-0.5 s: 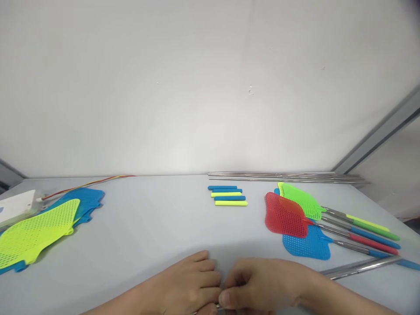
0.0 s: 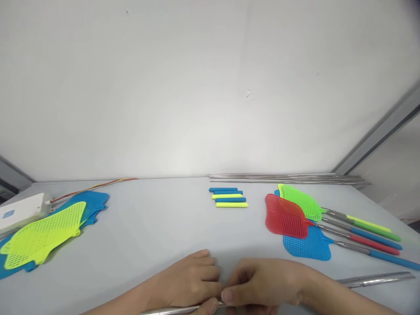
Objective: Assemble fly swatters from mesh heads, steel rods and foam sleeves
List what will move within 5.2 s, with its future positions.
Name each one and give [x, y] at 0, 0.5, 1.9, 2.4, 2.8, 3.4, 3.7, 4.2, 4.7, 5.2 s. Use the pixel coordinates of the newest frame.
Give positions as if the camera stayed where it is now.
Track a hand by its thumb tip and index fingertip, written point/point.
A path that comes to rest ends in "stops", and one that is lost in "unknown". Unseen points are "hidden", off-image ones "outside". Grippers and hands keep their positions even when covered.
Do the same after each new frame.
steel rod: [220, 304] [225, 277] [241, 259] [240, 264] [240, 273] [240, 280] [240, 283] [241, 288] stops
left hand: [218, 306]/[211, 310] [200, 261]/[215, 286] [197, 230]/[208, 270] [200, 237]/[209, 275] [208, 252]/[211, 287] [211, 268]/[202, 297] [212, 272]/[202, 295] [215, 281]/[204, 302] [215, 284]/[205, 304] [217, 285]/[206, 303]
right hand: [224, 298]/outside [235, 273]/[237, 299] [251, 264]/[261, 285] [249, 267]/[259, 291] [250, 276]/[259, 300] [249, 285]/[259, 308] [250, 287]/[258, 309] [251, 292]/[257, 313] [249, 293]/[253, 314] [248, 293]/outside

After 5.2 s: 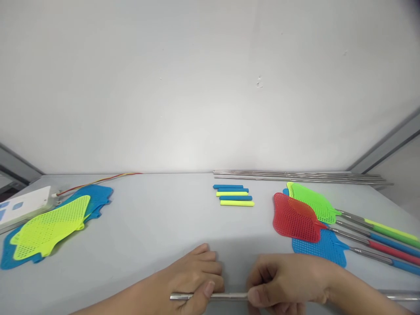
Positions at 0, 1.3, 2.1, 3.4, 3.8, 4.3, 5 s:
steel rod: [243, 297] [238, 301] [242, 300] [235, 283] stops
left hand: [220, 291]/[208, 308] [224, 298]/[210, 313] [223, 290]/[213, 308] [207, 260]/[213, 303] [216, 264]/[210, 300] stops
right hand: [253, 301]/outside [246, 307]/outside [241, 294]/outside [244, 278]/[245, 314] stops

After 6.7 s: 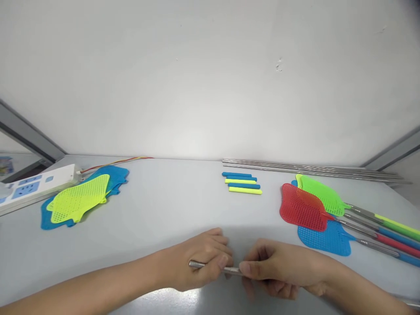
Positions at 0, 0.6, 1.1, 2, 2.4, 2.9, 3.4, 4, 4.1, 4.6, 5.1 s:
steel rod: [236, 271] [236, 266] [238, 265] [234, 284] [225, 284] [226, 275] [240, 255] [242, 250] [240, 248] [235, 255] [237, 251]
left hand: [228, 262]/[214, 276] [229, 268]/[217, 280] [230, 281]/[228, 281] [230, 292]/[222, 289] [241, 305]/[225, 285] [229, 296]/[220, 282] [221, 251]/[212, 260] [230, 253]/[213, 261] [229, 250]/[217, 259] [230, 257]/[225, 267] [235, 256]/[222, 261]
right hand: [243, 265]/[254, 300] [242, 254]/[256, 293] [244, 252]/[257, 294] [236, 276]/[249, 313] [231, 275]/outside [232, 264]/[244, 307] [247, 243]/[257, 287] [247, 246]/[259, 279] [245, 244]/[258, 275] [238, 247]/[250, 280] [244, 243]/[252, 277]

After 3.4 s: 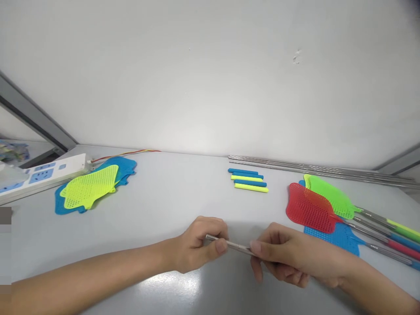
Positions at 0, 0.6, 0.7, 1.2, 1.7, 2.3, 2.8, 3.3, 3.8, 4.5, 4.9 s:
left hand: [228, 245]/[217, 253] [235, 248]/[218, 254] [234, 245]/[222, 253] [235, 251]/[229, 261] [239, 251]/[226, 255] [232, 246]/[226, 257] [235, 247]/[227, 258] [235, 256]/[234, 261] [235, 254]/[236, 258] [235, 244]/[227, 254] [234, 241]/[227, 254]
right hand: [254, 239]/[263, 283] [253, 242]/[263, 274] [250, 240]/[262, 271] [244, 243]/[254, 275] [249, 239]/[257, 272] [249, 241]/[258, 275] [247, 241]/[255, 273] [249, 244]/[257, 276] [250, 241]/[257, 272] [248, 242]/[254, 270] [246, 241]/[252, 269]

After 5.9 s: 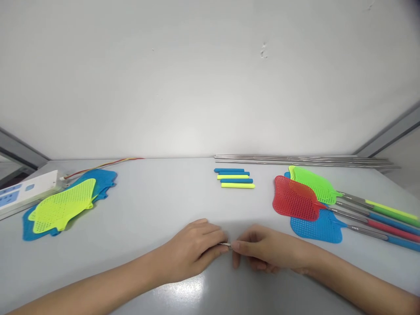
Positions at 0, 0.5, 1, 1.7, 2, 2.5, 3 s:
steel rod: [228, 245] [233, 237] [255, 220] [265, 210] [265, 210] [264, 218] [260, 222]
left hand: [225, 249]/[226, 252] [219, 230]/[220, 240] [212, 214]/[213, 227] [215, 217]/[216, 227] [214, 216]/[215, 227] [219, 229]/[220, 235] [213, 231]/[208, 242]
right hand: [235, 243]/[240, 271] [241, 241]/[243, 259] [265, 217]/[268, 235] [277, 209]/[281, 224] [275, 208]/[279, 224] [274, 215]/[277, 230] [268, 217]/[272, 237]

